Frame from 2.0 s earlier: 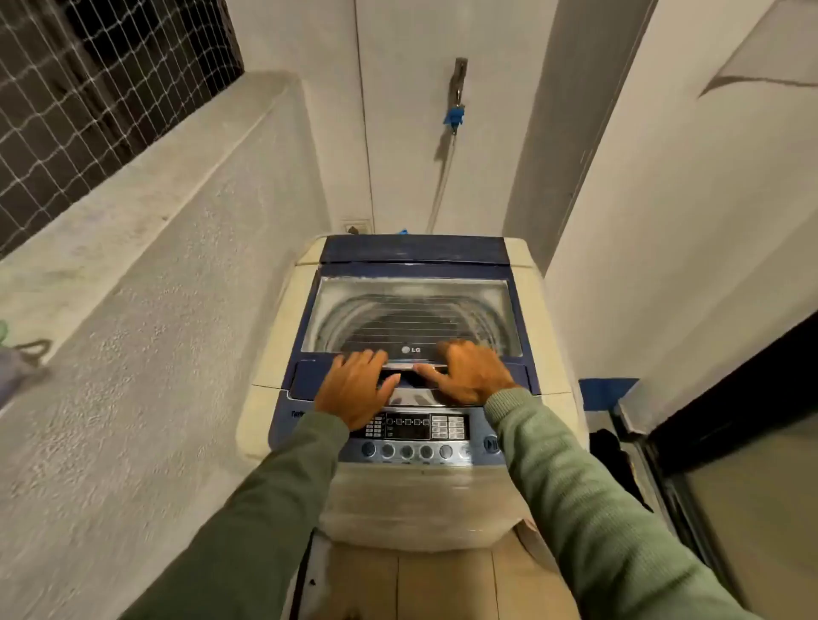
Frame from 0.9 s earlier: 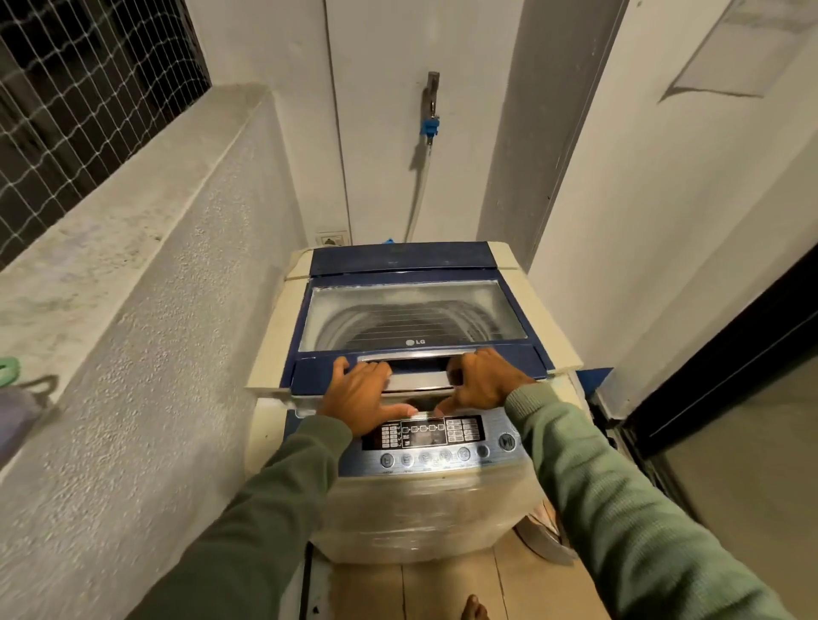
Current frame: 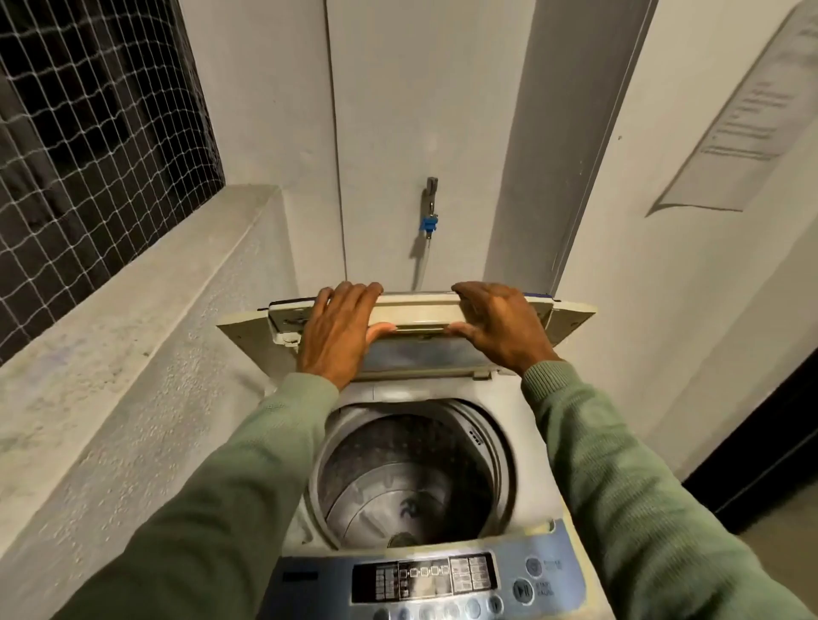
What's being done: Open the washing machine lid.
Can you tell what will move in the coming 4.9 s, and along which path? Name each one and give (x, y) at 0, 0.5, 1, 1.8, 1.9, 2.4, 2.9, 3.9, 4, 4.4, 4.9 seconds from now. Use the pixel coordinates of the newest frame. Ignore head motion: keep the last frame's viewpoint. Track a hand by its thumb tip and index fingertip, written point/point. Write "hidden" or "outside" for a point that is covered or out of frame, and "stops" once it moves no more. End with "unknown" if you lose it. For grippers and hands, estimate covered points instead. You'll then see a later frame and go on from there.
washing machine lid with clear window: (414, 350) (410, 314) (402, 312) (404, 314) (404, 314) (403, 314) (401, 311) (386, 304) stops
left hand: (388, 324)/(374, 292) (384, 257)/(373, 231) (382, 236)/(373, 211) (382, 230)/(374, 207) (383, 231)/(374, 208) (390, 239)/(376, 209) (414, 251)/(395, 218) (580, 371)/(550, 317) (610, 384)/(580, 329) (722, 444)/(682, 392) (726, 510)/(695, 461)
right hand: (447, 329)/(456, 287) (440, 258)/(445, 230) (431, 238)/(437, 210) (428, 231)/(433, 210) (428, 232)/(433, 209) (427, 236)/(434, 210) (445, 258)/(453, 225) (605, 376)/(619, 323) (636, 385)/(649, 332) (760, 436)/(759, 386) (742, 494)/(739, 454)

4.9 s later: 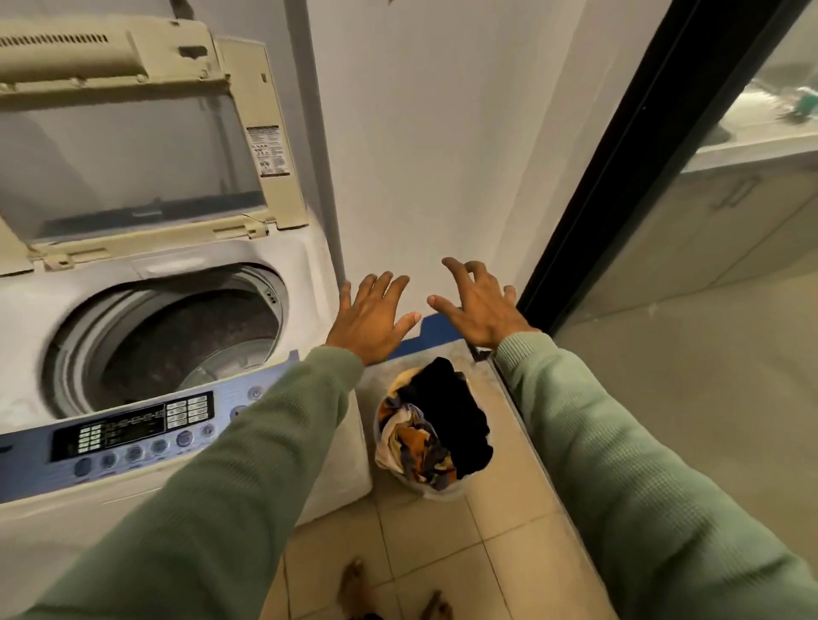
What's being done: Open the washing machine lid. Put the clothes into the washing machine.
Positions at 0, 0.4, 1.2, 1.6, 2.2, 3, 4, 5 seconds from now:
black garment: (447, 412) (447, 412) (447, 412) (445, 406) (463, 391) (495, 188) (419, 102) (423, 99)
left hand: (415, 308)/(405, 272) (423, 362)/(420, 326) (436, 425)/(433, 386) (436, 424)/(447, 383) (447, 368)/(453, 363) (494, 130)/(471, 91) outside (419, 46)/outside
right hand: (431, 292)/(446, 258) (444, 370)/(459, 336) (440, 430)/(458, 396) (457, 431)/(464, 406) (478, 378)/(475, 376) (548, 77)/(519, 75) (455, 161)/(488, 57) outside

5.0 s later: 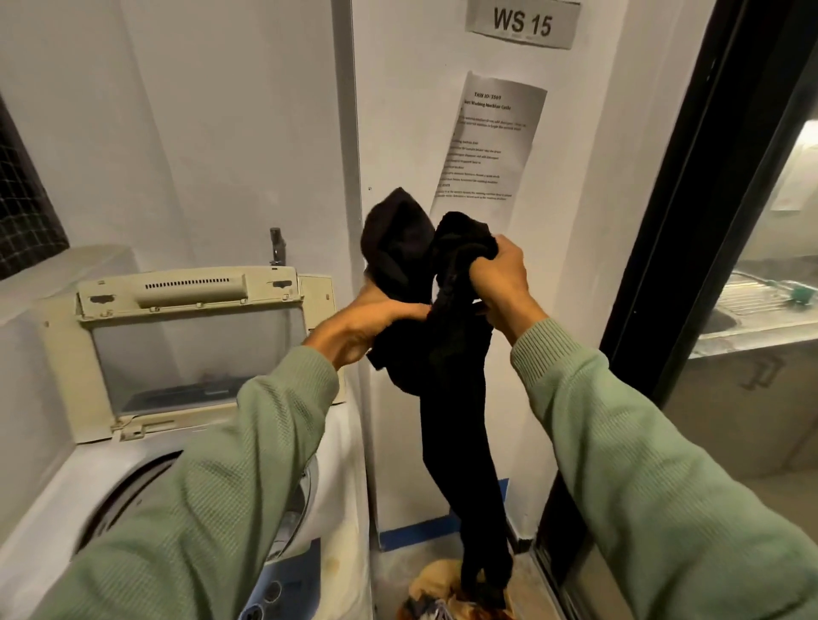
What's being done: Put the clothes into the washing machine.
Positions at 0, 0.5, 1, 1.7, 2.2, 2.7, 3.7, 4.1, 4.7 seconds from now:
black garment: (441, 339) (416, 324) (408, 296) (316, 365) (193, 371) (44, 424) (178, 466) (194, 506) (200, 535)
left hand: (437, 315)/(411, 273) (417, 301)/(393, 279) (389, 255)/(377, 257) (287, 347)/(269, 336) (225, 379)/(228, 362) (76, 384)/(103, 378) (190, 441)/(187, 437) (196, 483)/(178, 483) (196, 482)/(193, 480)
right hand: (468, 264)/(461, 240) (415, 251)/(409, 240) (405, 415)/(442, 364) (407, 304)/(377, 321) (221, 312)/(203, 328) (81, 362)/(58, 391) (191, 420)/(187, 427) (216, 482)/(214, 475) (229, 486)/(230, 476)

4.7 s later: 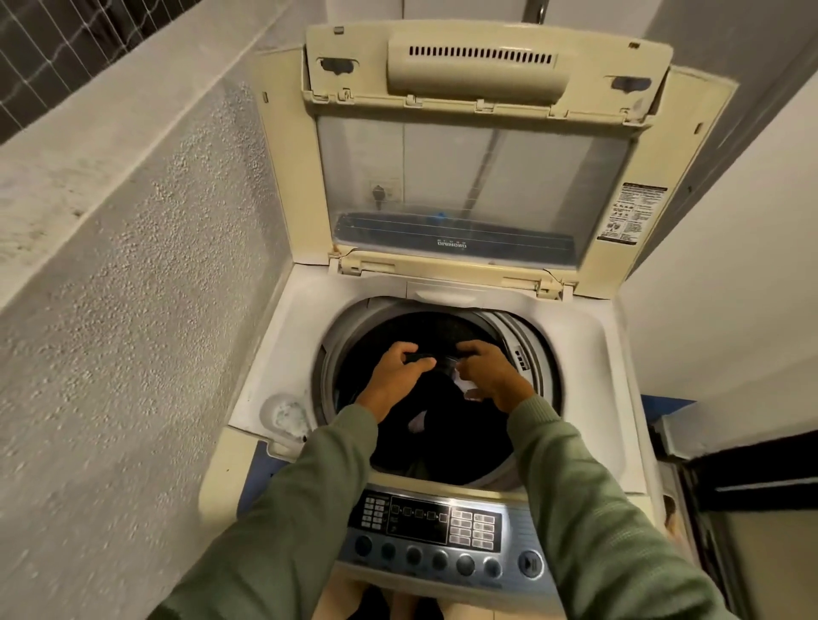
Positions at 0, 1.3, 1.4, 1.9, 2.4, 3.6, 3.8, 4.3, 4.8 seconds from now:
orange, beige and purple patterned cloth: (591, 539) (591, 539) (591, 539) (591, 539) (591, 539) (605, 542) (628, 554) (761, 604) outside
left hand: (432, 357)/(419, 345) (604, 522)/(620, 508) (648, 543)/(664, 529) outside outside (631, 597)/(641, 595) (664, 593)/(675, 591) outside outside
right hand: (460, 365)/(454, 349) (653, 522)/(636, 508) (699, 547)/(677, 532) outside outside (663, 617)/(660, 611) (715, 615)/(714, 614) outside outside

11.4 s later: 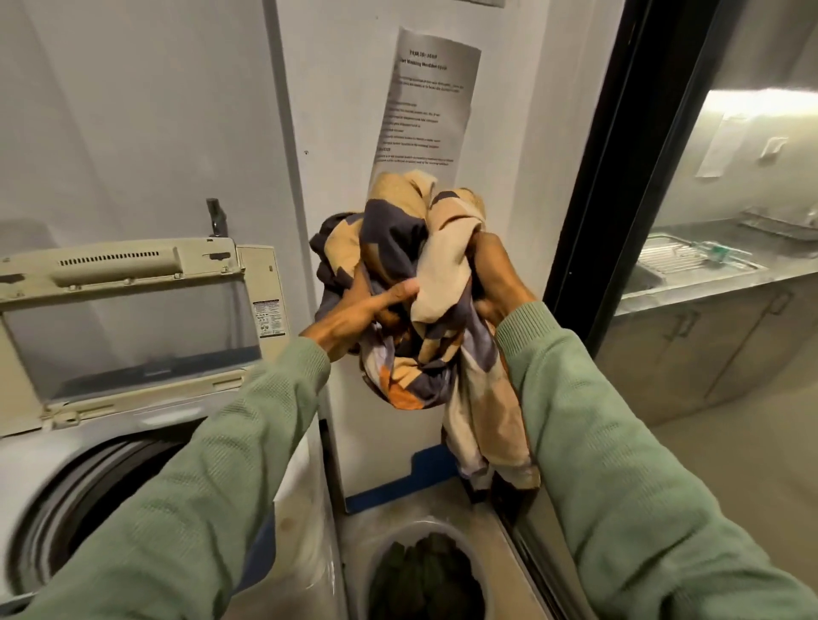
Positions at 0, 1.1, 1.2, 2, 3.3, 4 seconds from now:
orange, beige and purple patterned cloth: (415, 300) (400, 300) (393, 294) (171, 342) (146, 453) (176, 480)
left hand: (416, 287)/(381, 251) (365, 281)/(356, 281) (353, 281)/(353, 282) (100, 360)/(112, 362) (110, 460)/(117, 461) (136, 482)/(142, 469)
right hand: (461, 235)/(443, 239) (443, 390)/(507, 343) (459, 381)/(490, 359) (273, 283)/(268, 315) (162, 377)/(163, 404) (211, 456)/(219, 451)

